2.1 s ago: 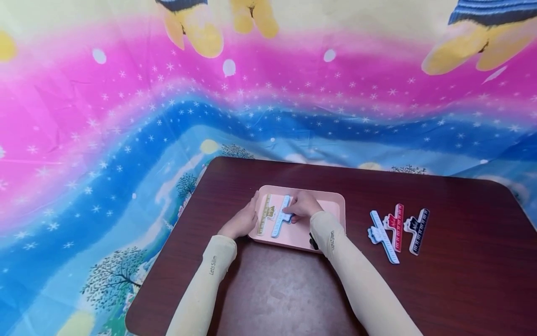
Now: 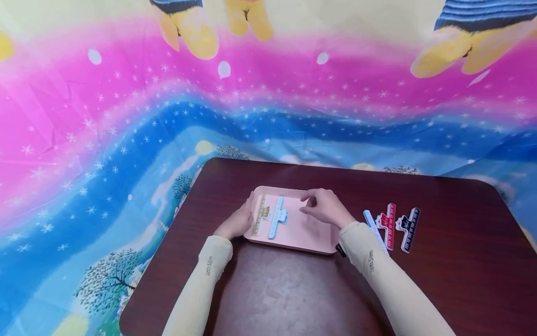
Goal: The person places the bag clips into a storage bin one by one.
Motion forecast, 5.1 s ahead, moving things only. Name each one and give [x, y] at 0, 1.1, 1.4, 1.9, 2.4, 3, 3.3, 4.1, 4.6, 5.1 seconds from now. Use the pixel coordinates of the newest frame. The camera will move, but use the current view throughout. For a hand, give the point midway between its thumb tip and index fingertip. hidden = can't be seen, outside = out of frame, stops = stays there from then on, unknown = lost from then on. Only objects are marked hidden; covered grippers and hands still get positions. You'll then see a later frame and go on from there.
red bag clip: [389, 226] [389, 226] [389, 226] [391, 229] [390, 228] [391, 212] [384, 209] stops
right hand: [304, 207] [371, 213] [381, 217] [383, 222] [384, 220] [389, 208] [389, 206] stops

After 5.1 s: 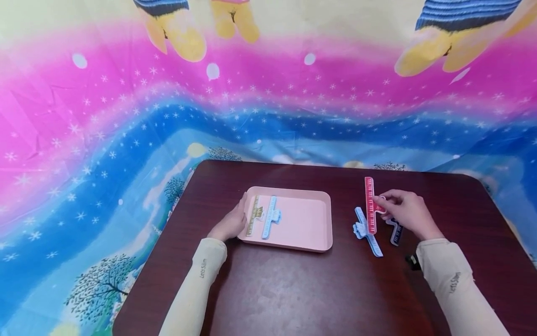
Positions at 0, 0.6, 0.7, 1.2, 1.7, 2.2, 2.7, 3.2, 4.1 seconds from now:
red bag clip: [372, 204] [371, 207] [370, 208] [369, 207] [362, 206] [350, 205] [340, 202] [333, 201] [315, 201]
right hand: [379, 200] [378, 202] [377, 202] [376, 202] [369, 201] [357, 199] [346, 197] [339, 196] [321, 198]

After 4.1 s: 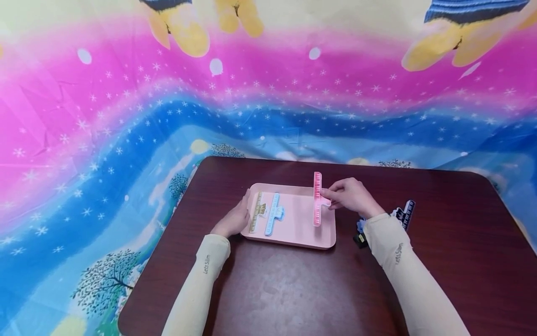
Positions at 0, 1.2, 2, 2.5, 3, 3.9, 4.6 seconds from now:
red bag clip: [319, 199] [297, 203] [288, 206] [288, 208] [289, 210] [289, 213] [288, 214]
right hand: [325, 196] [304, 200] [296, 203] [296, 206] [296, 206] [297, 210] [295, 211]

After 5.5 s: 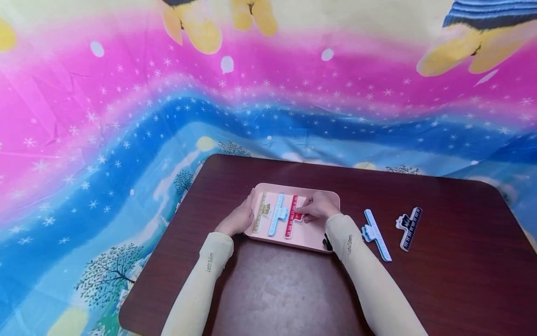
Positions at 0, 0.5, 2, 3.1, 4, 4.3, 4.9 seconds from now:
light blue bag clip: [376, 234] [376, 234] [377, 234] [380, 229] [369, 219] [367, 219] [362, 217]
right hand: [302, 213] [306, 208] [365, 235] [380, 221] [375, 213] [374, 213] [369, 213]

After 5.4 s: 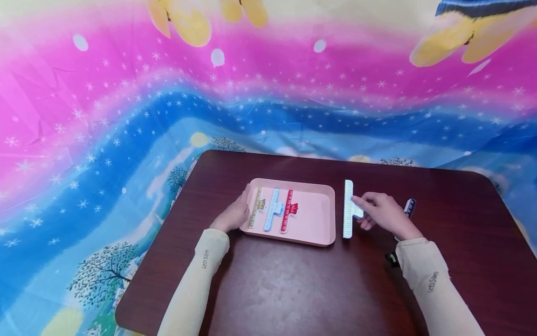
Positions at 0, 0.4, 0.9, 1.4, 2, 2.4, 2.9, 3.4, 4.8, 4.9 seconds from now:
light blue bag clip: [350, 209] [339, 207] [325, 204] [316, 204] [308, 205] [307, 205] [306, 208] stops
right hand: [357, 206] [346, 204] [333, 201] [324, 201] [316, 201] [314, 203] [313, 205] [312, 205] [310, 201] [309, 199]

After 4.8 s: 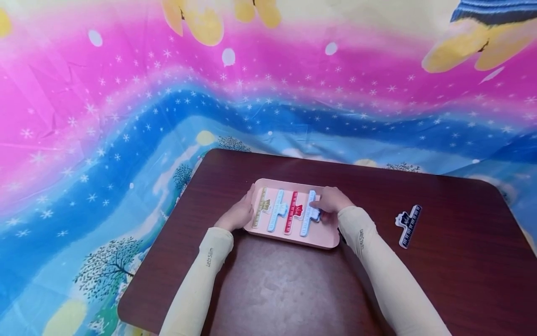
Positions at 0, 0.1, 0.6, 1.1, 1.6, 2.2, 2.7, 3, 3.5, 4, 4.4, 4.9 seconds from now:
black bag clip: [409, 225] [409, 225] [409, 225] [409, 225] [409, 225] [409, 225] [409, 225] [418, 229] [418, 227] [421, 218] [426, 216] [416, 214]
right hand: [315, 203] [315, 201] [317, 210] [317, 209] [320, 207] [359, 197] [401, 213] [403, 221] [404, 219] [406, 210] [408, 207] [406, 204]

